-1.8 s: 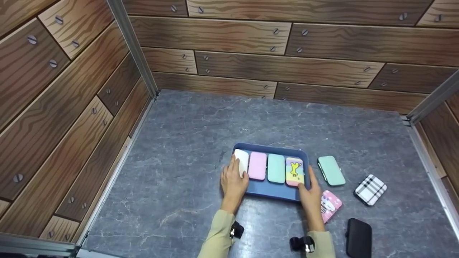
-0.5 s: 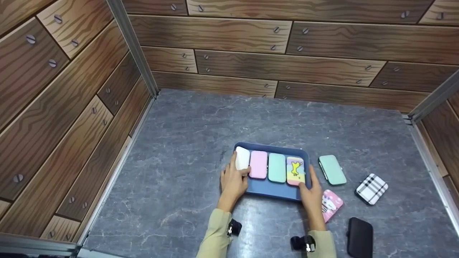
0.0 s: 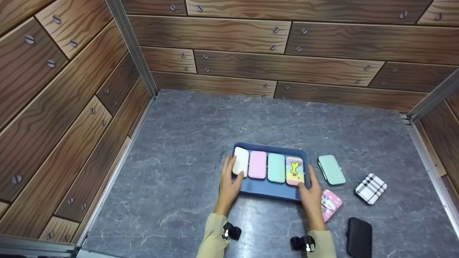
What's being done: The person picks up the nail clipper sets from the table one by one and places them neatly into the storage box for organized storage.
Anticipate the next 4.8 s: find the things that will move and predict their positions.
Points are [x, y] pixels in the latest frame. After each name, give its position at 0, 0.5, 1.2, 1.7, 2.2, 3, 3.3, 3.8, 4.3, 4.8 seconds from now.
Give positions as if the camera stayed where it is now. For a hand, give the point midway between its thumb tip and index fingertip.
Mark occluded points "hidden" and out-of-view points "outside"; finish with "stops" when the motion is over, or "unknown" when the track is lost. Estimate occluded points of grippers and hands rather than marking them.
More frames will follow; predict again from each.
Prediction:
pink cartoon cat nail clipper case: [330, 205] [330, 205] [330, 205] [325, 206] [326, 204] [328, 196] [331, 197] [326, 190] [317, 181] [307, 174]
right hand: [311, 176] [315, 174] [343, 194] [337, 201] [335, 204] [337, 199] [338, 198] [334, 192] [327, 183] [318, 176]

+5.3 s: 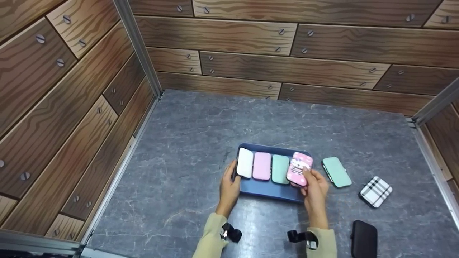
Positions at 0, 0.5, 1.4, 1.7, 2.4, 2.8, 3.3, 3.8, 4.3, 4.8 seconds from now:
pink cartoon cat nail clipper case: [299, 169] [287, 164] [274, 163] [272, 162] [265, 160] [257, 157] [251, 157] [249, 159] stops
right hand: [309, 172] [297, 168] [285, 166] [283, 165] [275, 162] [267, 160] [261, 159] stops

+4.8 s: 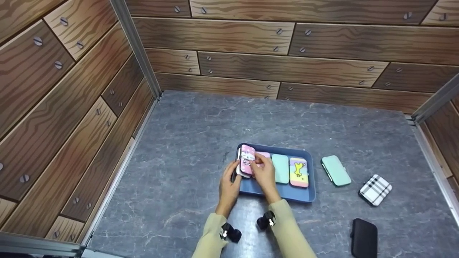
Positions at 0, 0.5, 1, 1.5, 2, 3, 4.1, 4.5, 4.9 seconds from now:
right hand: [259, 161] [259, 162] [261, 168] [270, 167] [289, 166] [323, 165] [324, 158] [331, 161] [329, 164]

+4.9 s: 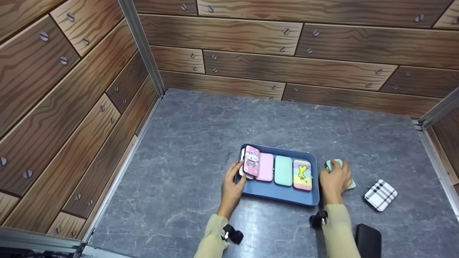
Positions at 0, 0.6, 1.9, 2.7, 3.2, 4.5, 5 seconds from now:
mint green nail clipper case: [341, 175] [339, 172] [337, 170] [335, 174] [335, 175] [335, 176] [327, 174]
right hand: [333, 167] [336, 171] [339, 172] [343, 170] [344, 172] [346, 172] [337, 170]

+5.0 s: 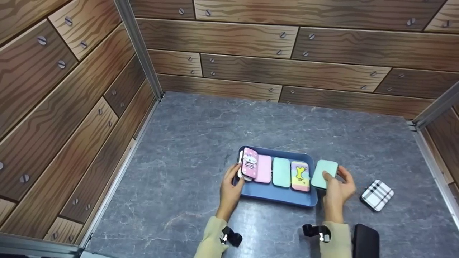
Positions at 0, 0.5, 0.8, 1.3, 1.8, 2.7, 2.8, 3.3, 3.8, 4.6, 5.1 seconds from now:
mint green nail clipper case: [324, 175] [310, 174] [307, 173] [298, 174] [293, 174] [279, 171] [279, 172] [275, 170] [268, 169] stops
right hand: [335, 171] [321, 169] [318, 169] [309, 170] [304, 170] [290, 167] [290, 167] [285, 166] [278, 164] stops

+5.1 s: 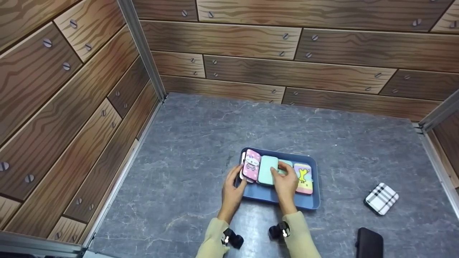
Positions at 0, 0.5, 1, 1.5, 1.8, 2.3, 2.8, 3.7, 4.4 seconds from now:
right hand: [280, 168] [280, 168] [284, 167] [289, 167] [289, 169] [288, 176] [293, 178] [320, 181] [343, 190]

